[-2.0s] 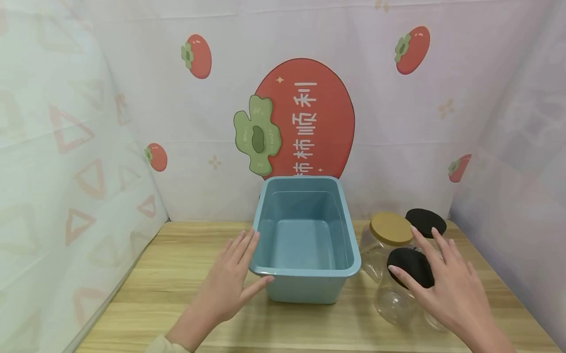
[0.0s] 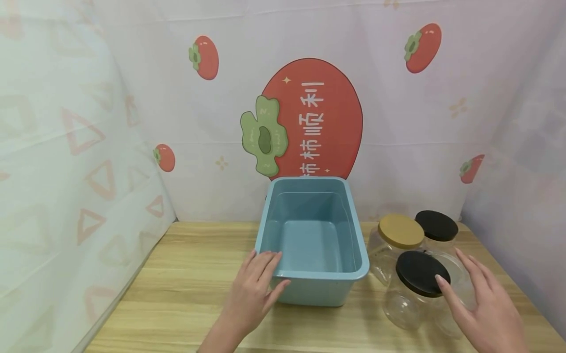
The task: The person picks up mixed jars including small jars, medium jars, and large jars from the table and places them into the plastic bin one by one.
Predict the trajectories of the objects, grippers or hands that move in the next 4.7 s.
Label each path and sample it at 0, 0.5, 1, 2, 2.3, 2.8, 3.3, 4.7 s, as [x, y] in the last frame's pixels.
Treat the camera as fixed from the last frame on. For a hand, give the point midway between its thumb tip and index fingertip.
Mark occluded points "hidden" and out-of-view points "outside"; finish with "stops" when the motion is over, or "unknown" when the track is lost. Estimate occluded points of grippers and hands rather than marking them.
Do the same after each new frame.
small clear jar with translucent white lid: [454, 315] [454, 315] [454, 315] [454, 315] [458, 313] [458, 312] [460, 312] [476, 311]
right hand: [453, 264] [464, 269] [466, 277] [463, 288] [462, 289] [460, 290] [462, 290] [477, 285]

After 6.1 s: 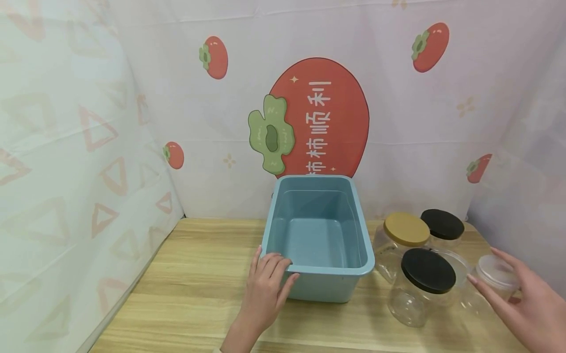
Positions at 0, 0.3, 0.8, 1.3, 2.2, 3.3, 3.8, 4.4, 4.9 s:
small clear jar with translucent white lid: [487, 285] [489, 281] [493, 276] [491, 268] [483, 246] [453, 221] [443, 216] [432, 212] [424, 208]
right hand: [489, 261] [489, 257] [489, 255] [485, 248] [480, 228] [450, 206] [438, 201] [427, 196] [418, 191]

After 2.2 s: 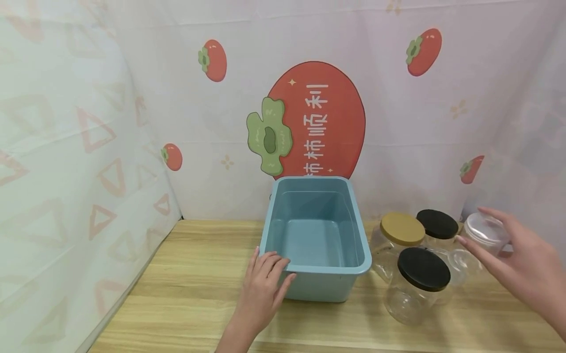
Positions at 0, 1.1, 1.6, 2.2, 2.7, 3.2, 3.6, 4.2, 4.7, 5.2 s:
small clear jar with translucent white lid: [476, 244] [447, 220] [437, 215] [427, 211] [419, 207] [411, 203] [405, 199] [392, 196] [382, 195] [376, 195]
right hand: [473, 227] [443, 205] [432, 200] [422, 196] [414, 191] [405, 187] [399, 183] [386, 180] [376, 180] [370, 179]

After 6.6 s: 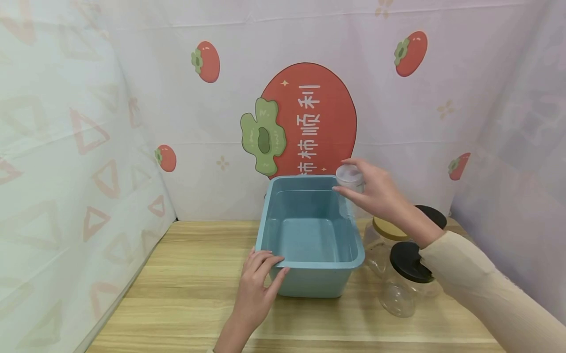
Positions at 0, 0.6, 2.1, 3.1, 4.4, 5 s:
small clear jar with translucent white lid: [349, 190] [343, 189] [324, 194] [298, 251] stops
right hand: [341, 177] [334, 176] [312, 183] [306, 186] [344, 183] [355, 189]

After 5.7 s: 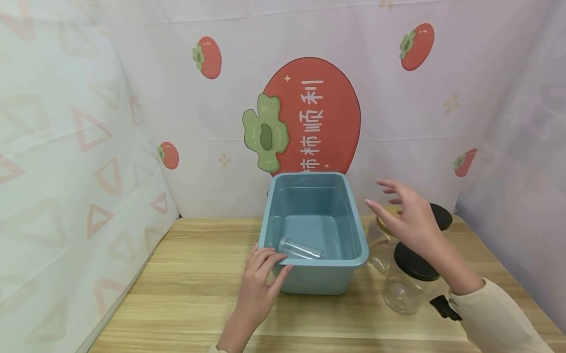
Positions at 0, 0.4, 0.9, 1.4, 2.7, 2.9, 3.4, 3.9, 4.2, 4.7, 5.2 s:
right hand: [375, 194] [379, 200] [386, 208] [392, 216] [406, 236] [408, 240] [409, 248] [409, 255] [409, 259] stops

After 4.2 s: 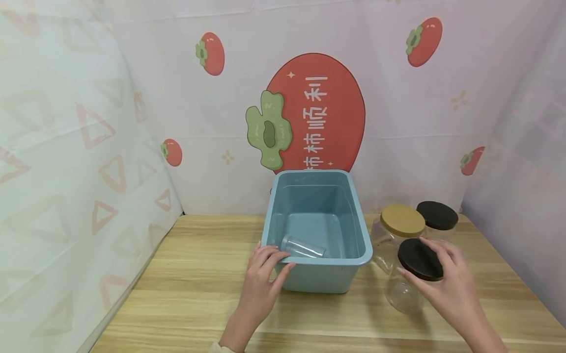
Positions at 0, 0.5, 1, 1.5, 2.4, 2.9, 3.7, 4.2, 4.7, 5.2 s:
clear jar with black lid: [413, 276] [413, 275] [413, 275] [413, 275] [417, 271] [417, 267] [422, 261] [422, 256] [422, 250] [420, 244]
right hand: [413, 259] [412, 260] [413, 261] [412, 257] [415, 250] [414, 247] [416, 238] [416, 236] [414, 229] [412, 222]

